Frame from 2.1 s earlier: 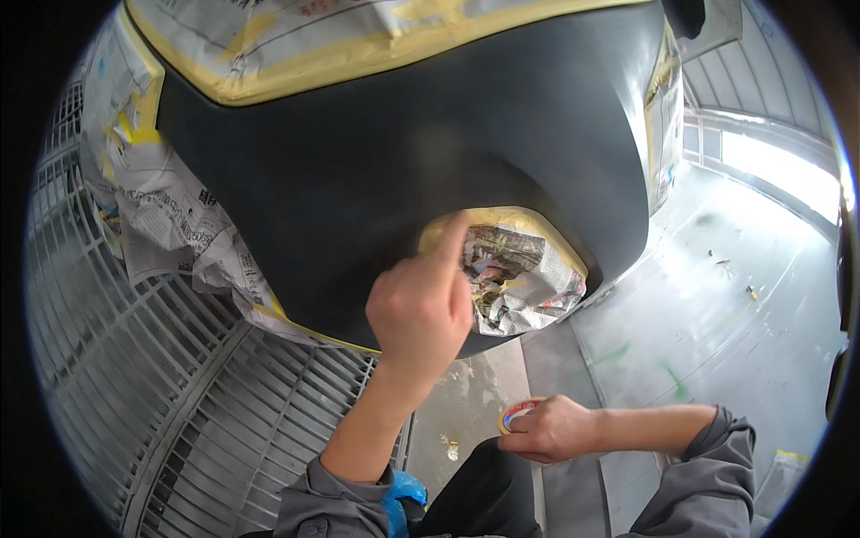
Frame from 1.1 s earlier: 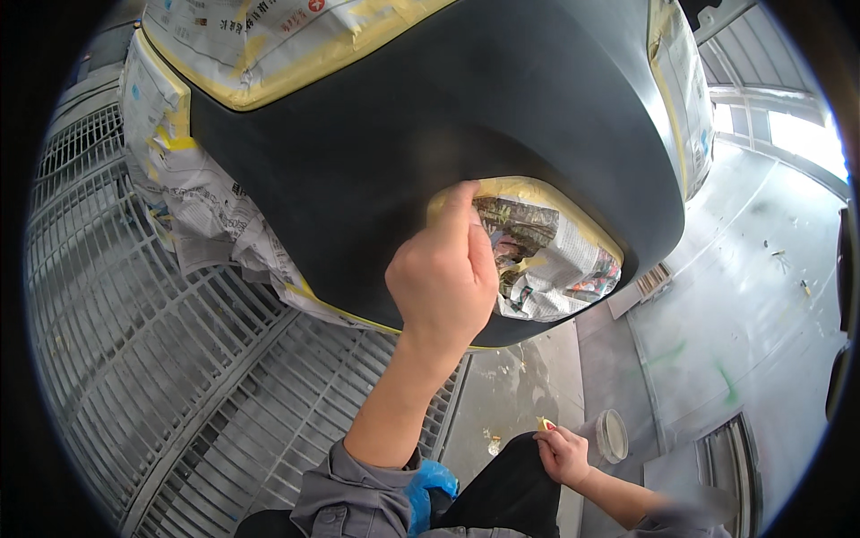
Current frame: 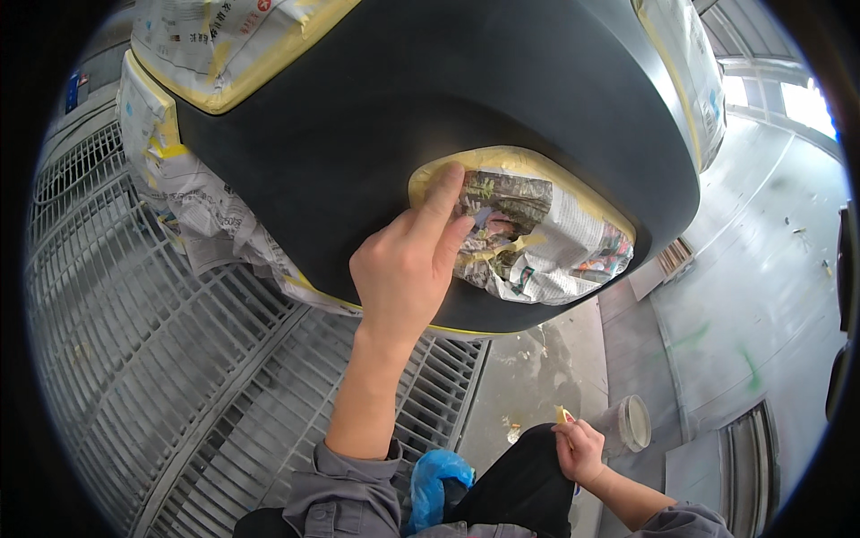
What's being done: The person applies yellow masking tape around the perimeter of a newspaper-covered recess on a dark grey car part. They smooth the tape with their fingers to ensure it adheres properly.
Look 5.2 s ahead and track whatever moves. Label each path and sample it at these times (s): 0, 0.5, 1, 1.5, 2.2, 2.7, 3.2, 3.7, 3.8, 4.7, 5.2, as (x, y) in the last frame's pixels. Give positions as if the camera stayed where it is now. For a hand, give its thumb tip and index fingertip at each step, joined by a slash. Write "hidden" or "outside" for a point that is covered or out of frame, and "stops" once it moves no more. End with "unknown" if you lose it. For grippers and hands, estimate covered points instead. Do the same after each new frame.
roll of yellow masking tape: (564, 417) (564, 417) (554, 414) (554, 416) hidden hidden (520, 455) (532, 458) (535, 458) (566, 459) (568, 458)
left hand: (462, 216)/(456, 165) (415, 216)/(416, 170) (399, 217)/(434, 174) (407, 249)/(432, 217) (424, 238)/(436, 204) (399, 223)/(418, 182) (411, 250)/(421, 212) (451, 275)/(422, 242) (459, 278)/(427, 246) (551, 313)/(532, 286) (535, 299)/(525, 297)
right hand: (559, 432)/(556, 429) (558, 432)/(556, 430) (549, 429)/(545, 426) (548, 434)/(545, 430) (511, 459)/(507, 456) (512, 458)/(508, 456) (521, 467)/(516, 465) (537, 473)/(531, 470) (539, 473)/(533, 470) (566, 479)/(558, 472) (573, 480)/(562, 476)

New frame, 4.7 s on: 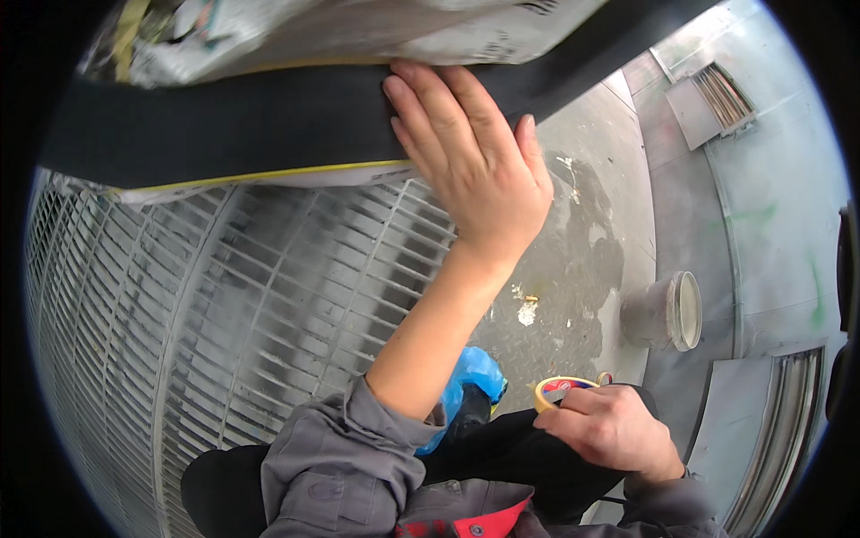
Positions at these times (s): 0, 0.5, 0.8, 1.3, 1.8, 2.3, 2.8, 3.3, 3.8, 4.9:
roll of yellow masking tape: (566, 397) (568, 396) (561, 379) (558, 282) (493, 227) (527, 157) hidden hidden hidden hidden
short strip of yellow masking tape: hidden hidden hidden hidden (447, 248) (445, 134) (442, 68) (461, 52) (481, 57) (450, 51)
left hand: (522, 115)/(439, 54) (461, 81)/(439, 81) (448, 56)/(427, 83) (497, 212)/(482, 228) (424, 250)/(426, 229) (421, 156)/(418, 137) (427, 95)/(415, 77) (453, 78)/(438, 67) (448, 75)/(432, 57) (389, 63)/(372, 103)
right hand: (559, 431)/(546, 421) (569, 437)/(548, 433) (566, 421)/(545, 416) (564, 353)/(560, 339) (476, 287)/(482, 276) (526, 165)/(519, 160) (512, 107)/(520, 120) (544, 104)/(554, 127) (543, 121)/(552, 134) (528, 73)/(546, 99)

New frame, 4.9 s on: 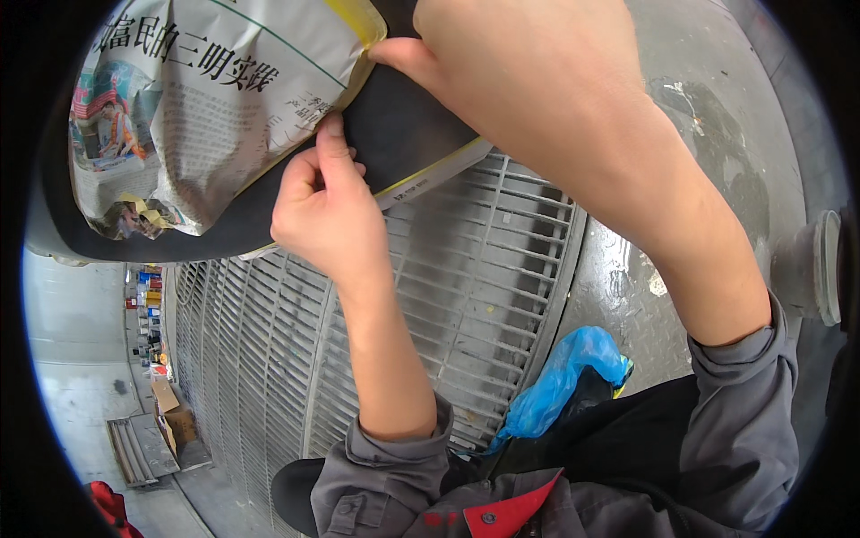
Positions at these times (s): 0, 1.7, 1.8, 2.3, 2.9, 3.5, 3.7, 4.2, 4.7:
roll of yellow masking tape: hidden hidden hidden (394, 68) (334, 91) (356, 110) (392, 113) (366, 80) (317, 130)
left hand: (332, 118)/(349, 149) (390, 77)/(416, 123) (384, 76)/(411, 122) (382, 198)/(383, 216) (272, 277)/(280, 277) (322, 295)/(320, 292) (312, 287)/(315, 287) (304, 292)/(305, 290) (306, 340)/(292, 324)
right hand: (417, 56)/(472, 59) (437, 93)/(491, 97) (442, 108)/(484, 113) (363, 10)/outside (299, 33)/outside (314, 59)/outside (365, 59)/outside (328, 36)/outside (286, 58)/outside

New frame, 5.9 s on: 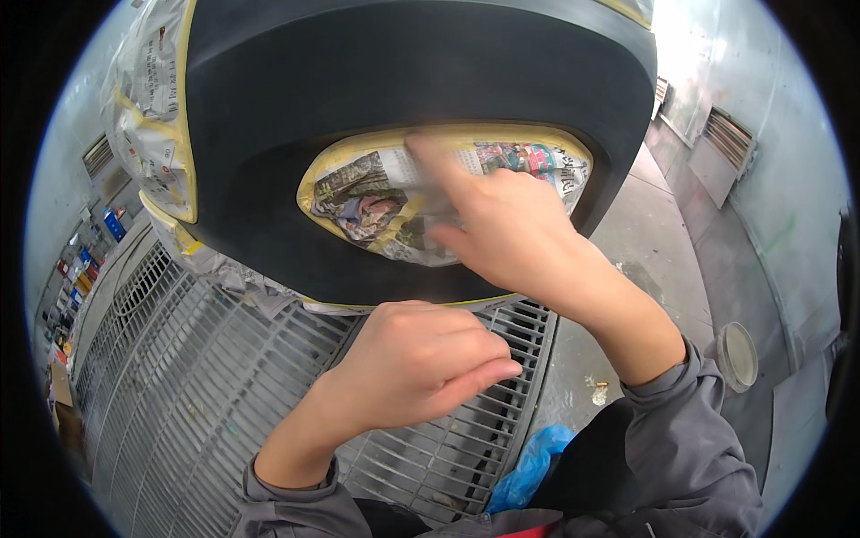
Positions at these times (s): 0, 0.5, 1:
roll of yellow masking tape: hidden (553, 259) (590, 262)
left hand: (506, 370)/(494, 360) (505, 367)/(498, 360) (511, 348)/(506, 342)
right hand: (444, 230)/(429, 136) (521, 217)/(519, 132) (576, 221)/(585, 154)

